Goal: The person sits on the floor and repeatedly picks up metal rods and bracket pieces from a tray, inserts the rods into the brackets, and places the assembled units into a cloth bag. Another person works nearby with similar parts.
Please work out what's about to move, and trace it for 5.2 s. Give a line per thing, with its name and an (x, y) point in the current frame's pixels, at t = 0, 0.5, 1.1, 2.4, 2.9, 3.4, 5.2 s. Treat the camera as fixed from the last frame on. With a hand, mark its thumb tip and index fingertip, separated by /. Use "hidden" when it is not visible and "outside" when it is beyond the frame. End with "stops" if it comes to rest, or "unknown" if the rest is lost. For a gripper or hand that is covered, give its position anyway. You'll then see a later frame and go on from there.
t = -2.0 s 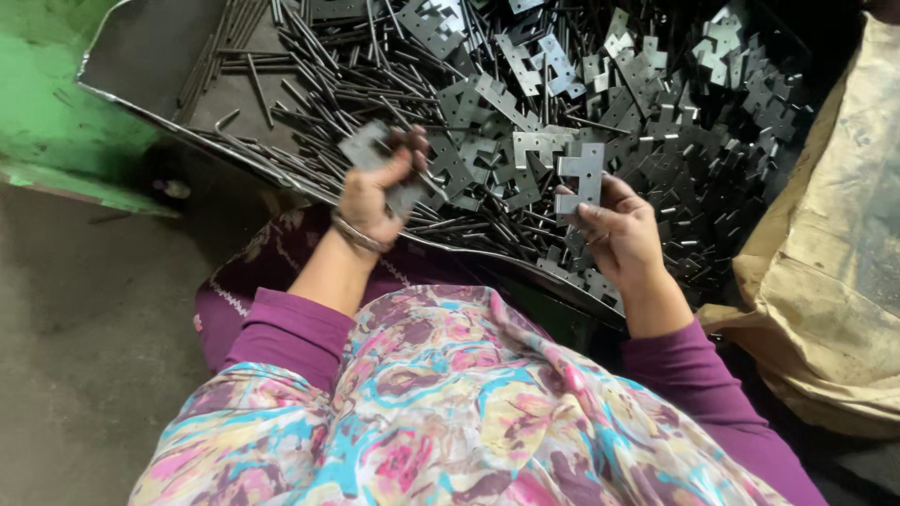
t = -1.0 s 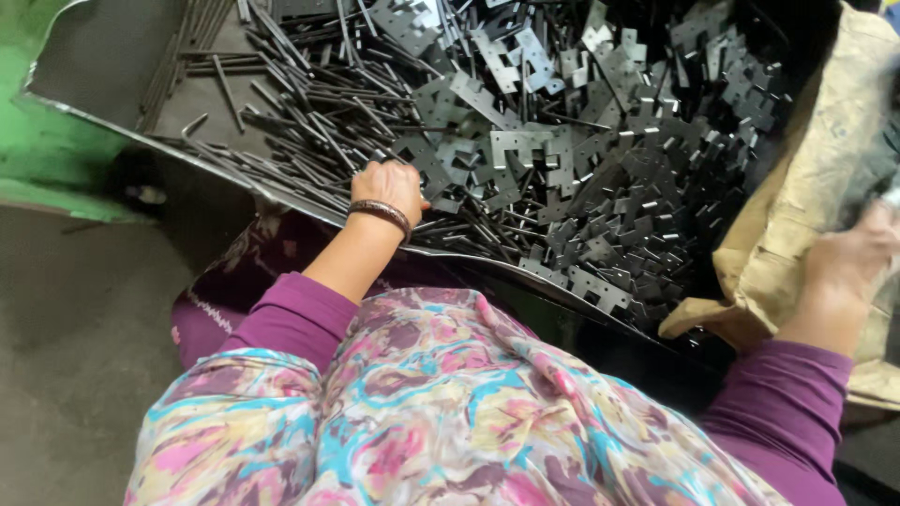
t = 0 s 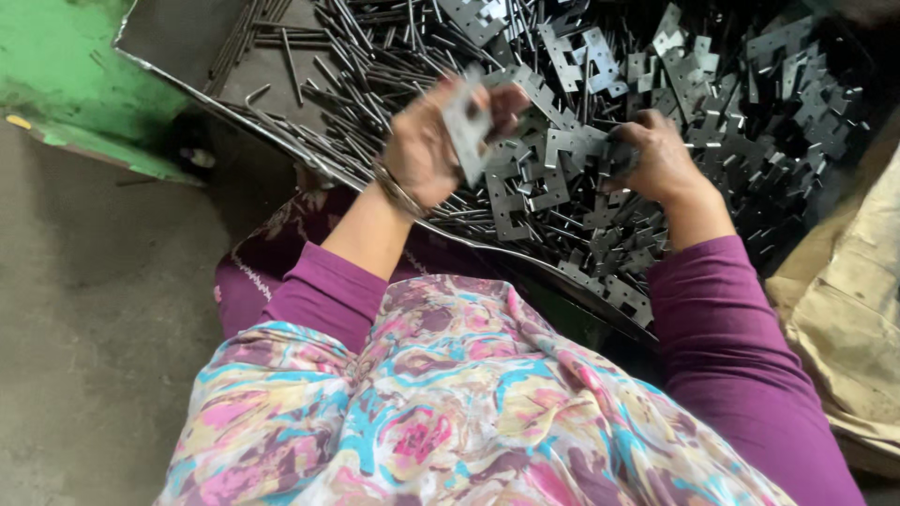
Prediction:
notched steel hinge plate: (467, 126) (447, 144) (428, 161) outside hidden hidden hidden
notched steel hinge plate: (619, 155) (705, 183) (626, 209) outside hidden hidden hidden
notched steel hinge plate: hidden hidden hidden hidden (508, 135) (440, 149) (616, 187)
notched steel hinge plate: hidden hidden hidden hidden hidden (646, 211) (626, 186)
left hand: (457, 108)/(482, 123) (465, 196)/(452, 177) (446, 178)/(440, 170) (445, 148)/(404, 116) (510, 146)/(513, 118) (419, 168)/(423, 152) (504, 205)/(498, 173)
right hand: (611, 188)/(616, 134) (692, 193)/(691, 184) (642, 225)/(643, 198) outside (652, 218)/(641, 202) (675, 208)/(670, 181) (629, 228)/(637, 187)

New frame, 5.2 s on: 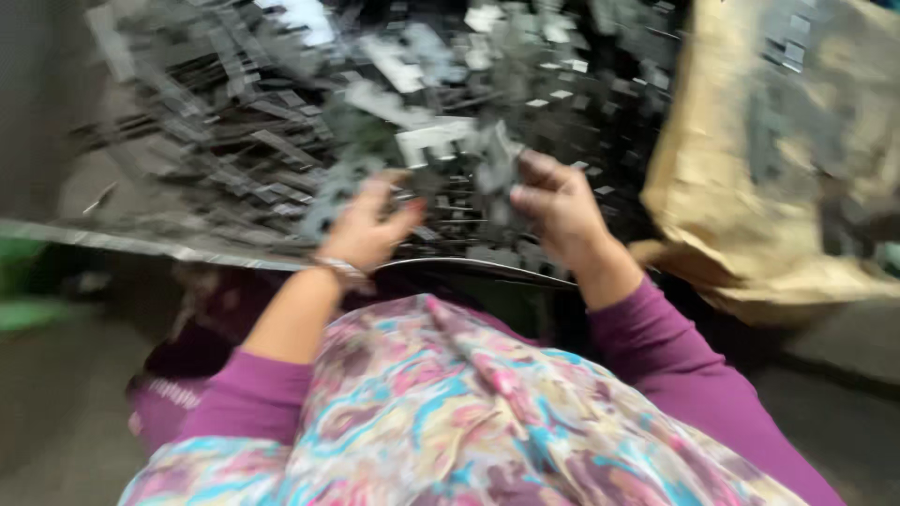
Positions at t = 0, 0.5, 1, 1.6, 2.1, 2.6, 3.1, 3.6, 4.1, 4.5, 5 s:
notched steel hinge plate: (492, 169) (784, 128) (768, 164) hidden hidden hidden hidden hidden hidden hidden hidden
notched steel hinge plate: (499, 166) (797, 124) (793, 169) hidden hidden hidden hidden hidden hidden hidden hidden
notched steel hinge plate: hidden (368, 191) (276, 169) (393, 207) (392, 231) (276, 183) (408, 221) (431, 185) (740, 94) hidden hidden
notched steel hinge plate: hidden hidden hidden hidden (520, 219) (536, 202) (421, 211) (437, 186) (748, 94) hidden hidden
notched steel hinge plate: hidden hidden hidden hidden hidden hidden hidden hidden (365, 147) (378, 151) (308, 142)
left hand: (406, 216)/(392, 186) (373, 214)/(349, 195) (297, 179)/(307, 159) (373, 224)/(373, 205) (368, 245)/(377, 223) (312, 187)/(315, 176) (373, 199)/(409, 178) (409, 199)/(422, 179) (369, 176)/(334, 150) (388, 183)/(358, 155) (275, 155)/(254, 123)
right hand: (526, 200)/(521, 160) (801, 158)/(796, 137) (513, 211)/(492, 177) (534, 226)/(501, 202) (533, 227)/(518, 207) (547, 216)/(543, 194) (441, 239)/(436, 200) (474, 230)/(463, 183) (738, 137)/(738, 106) (719, 146)/(747, 107) (548, 167)/(575, 158)

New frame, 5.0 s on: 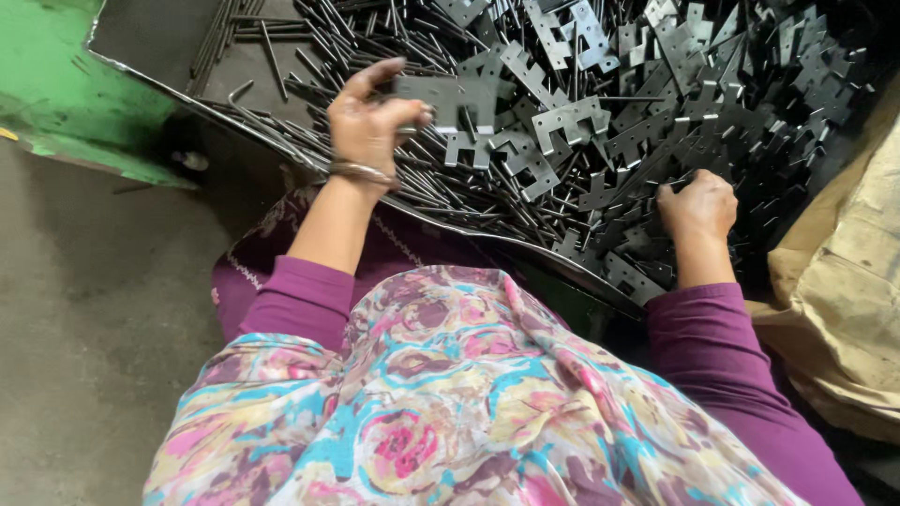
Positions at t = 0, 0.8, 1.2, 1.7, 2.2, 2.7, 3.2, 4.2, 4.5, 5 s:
notched steel hinge plate: (450, 103) (536, 190) (517, 188) outside outside stops
notched steel hinge plate: hidden (664, 211) (599, 181) outside outside stops
notched steel hinge plate: hidden hidden hidden hidden (482, 167) (541, 160) (469, 130) (551, 166) (802, 166) (678, 193)
notched steel hinge plate: hidden hidden hidden hidden hidden hidden (691, 177) (570, 182) (815, 171) (689, 188)
left hand: (414, 107)/(404, 70) (521, 186)/(532, 176) (502, 157)/(529, 153) (480, 172)/(468, 127) (480, 182)/(461, 160) (511, 167)/(510, 146) (460, 164)/(461, 146) (566, 156)/(581, 155) (553, 189)/(595, 152) (593, 173)/(606, 142)
right hand: (658, 189)/(689, 188) (696, 222)/(700, 194) (591, 220)/(605, 180) outside outside (679, 173)/(680, 145) (688, 188)/(686, 165) (583, 228)/(581, 183) (828, 205)/(834, 161) (691, 216)/(699, 173)

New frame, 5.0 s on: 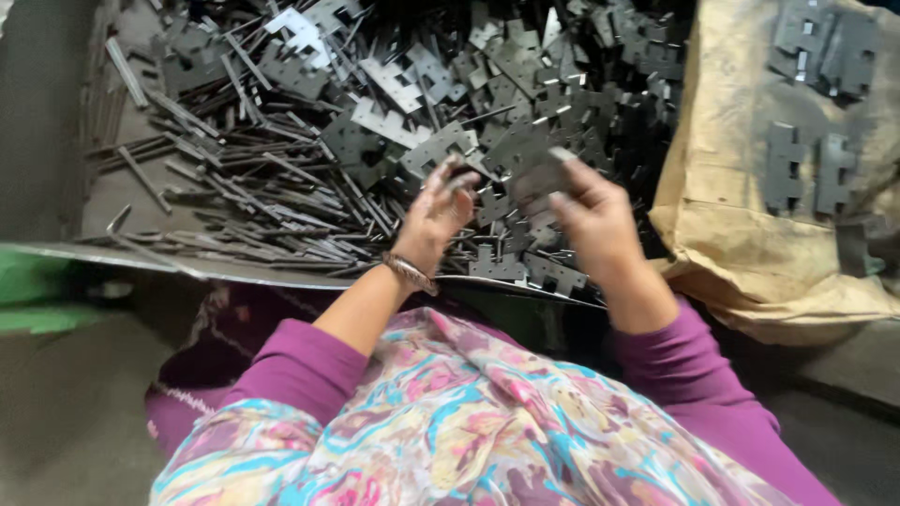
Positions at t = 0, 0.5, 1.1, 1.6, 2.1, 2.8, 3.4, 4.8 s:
notched steel hinge plate: (534, 183) (373, 232) (298, 233) (398, 225) (523, 191) (700, 118) hidden hidden
notched steel hinge plate: (541, 176) (482, 104) hidden hidden hidden hidden hidden hidden
notched steel hinge plate: hidden hidden (468, 119) (404, 224) (530, 193) (702, 122) hidden hidden
notched steel hinge plate: hidden hidden hidden hidden hidden (281, 201) (370, 245) (352, 231)
left hand: (450, 191)/(457, 158) (363, 194)/(377, 187) (265, 196)/(287, 185) (363, 188)/(396, 191) (431, 226)/(446, 188) (232, 151)/(269, 146) (364, 256)/(358, 245) (340, 212)/(352, 190)
right hand: (552, 199)/(545, 160) (488, 125)/(489, 90) (488, 129)/(472, 107) (426, 263)/(409, 222) (558, 212)/(540, 187) (707, 168)/(725, 129) (747, 169)/(772, 138) (461, 174)/(451, 160)

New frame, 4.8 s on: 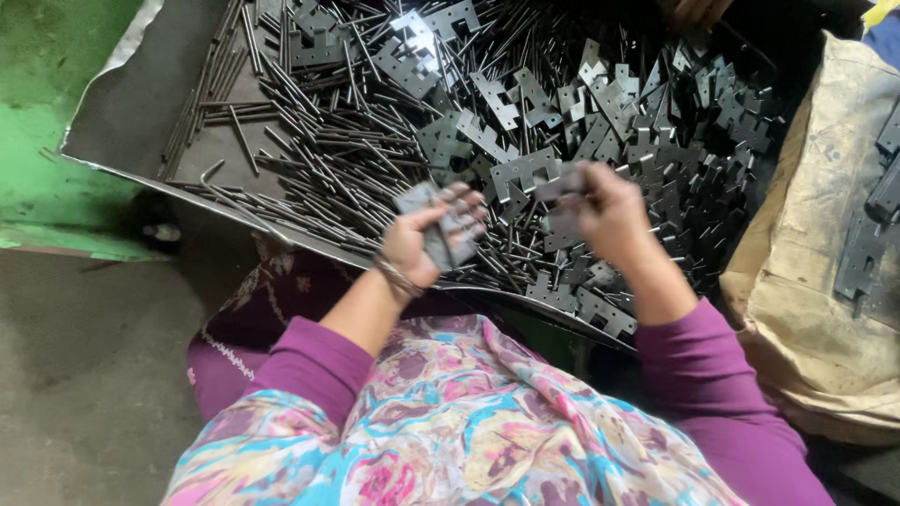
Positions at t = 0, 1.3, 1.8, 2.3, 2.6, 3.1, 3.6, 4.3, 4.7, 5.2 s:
notched steel hinge plate: (436, 225) (890, 255) hidden hidden hidden hidden hidden hidden hidden hidden
notched steel hinge plate: (562, 204) outside hidden hidden hidden hidden hidden hidden hidden hidden
notched steel hinge plate: hidden hidden (409, 165) (465, 230) (437, 227) (615, 202) (877, 250) (879, 259) stops
notched steel hinge plate: hidden hidden hidden (643, 169) (546, 205) (625, 204) outside stops
notched steel hinge plate: hidden hidden hidden hidden hidden hidden hidden (465, 205) (469, 248) (542, 257)
notched steel hinge plate: hidden hidden hidden hidden hidden hidden hidden hidden (600, 121) (647, 223)
left hand: (443, 205)/(460, 188) (525, 239)/(514, 229) (421, 184)/(426, 173) (456, 224)/(466, 217) (449, 197)/(463, 188) (493, 216)/(478, 173) (460, 199)/(448, 181) (458, 227)/(456, 214) (457, 240)/(457, 233) (526, 246)/(525, 247)
right hand: (568, 199)/(564, 182) (762, 209)/(762, 193) (598, 187)/(579, 152) (632, 203)/(647, 165) (554, 230)/(556, 193) (637, 238)/(638, 202) (832, 250)/(853, 222) (599, 127)/(634, 87) (614, 124)/(613, 109) (665, 215)/(660, 204)

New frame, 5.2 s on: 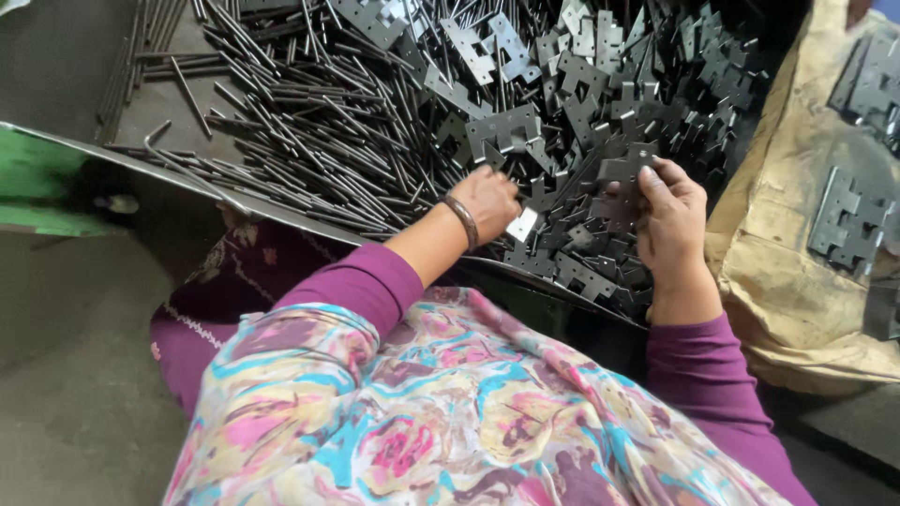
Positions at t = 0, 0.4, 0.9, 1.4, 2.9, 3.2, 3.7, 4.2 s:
notched steel hinge plate: (520, 222) (451, 172) (743, 159) hidden (843, 219) (843, 219) (843, 219) hidden
notched steel hinge plate: (623, 183) (584, 176) (756, 163) hidden (875, 233) (875, 233) (875, 233) hidden
notched steel hinge plate: hidden hidden hidden (467, 89) (483, 192) (475, 187) (443, 119) (450, 181)
notched steel hinge plate: hidden hidden hidden hidden (614, 169) (615, 173) (594, 187) (541, 168)
left hand: (504, 214)/(503, 215) (474, 152)/(489, 142) (505, 162)/(503, 124) (495, 169)/(489, 115) (456, 184)/(471, 183) (452, 186)/(467, 182) (468, 129)/(468, 127) (477, 181)/(491, 164)
right hand: (639, 177)/(634, 167) (579, 196)/(589, 151) (746, 191)/(758, 160) (816, 205)/(812, 194) (630, 167)/(635, 165) (656, 161)/(654, 160) (587, 202)/(589, 171) (545, 195)/(534, 183)

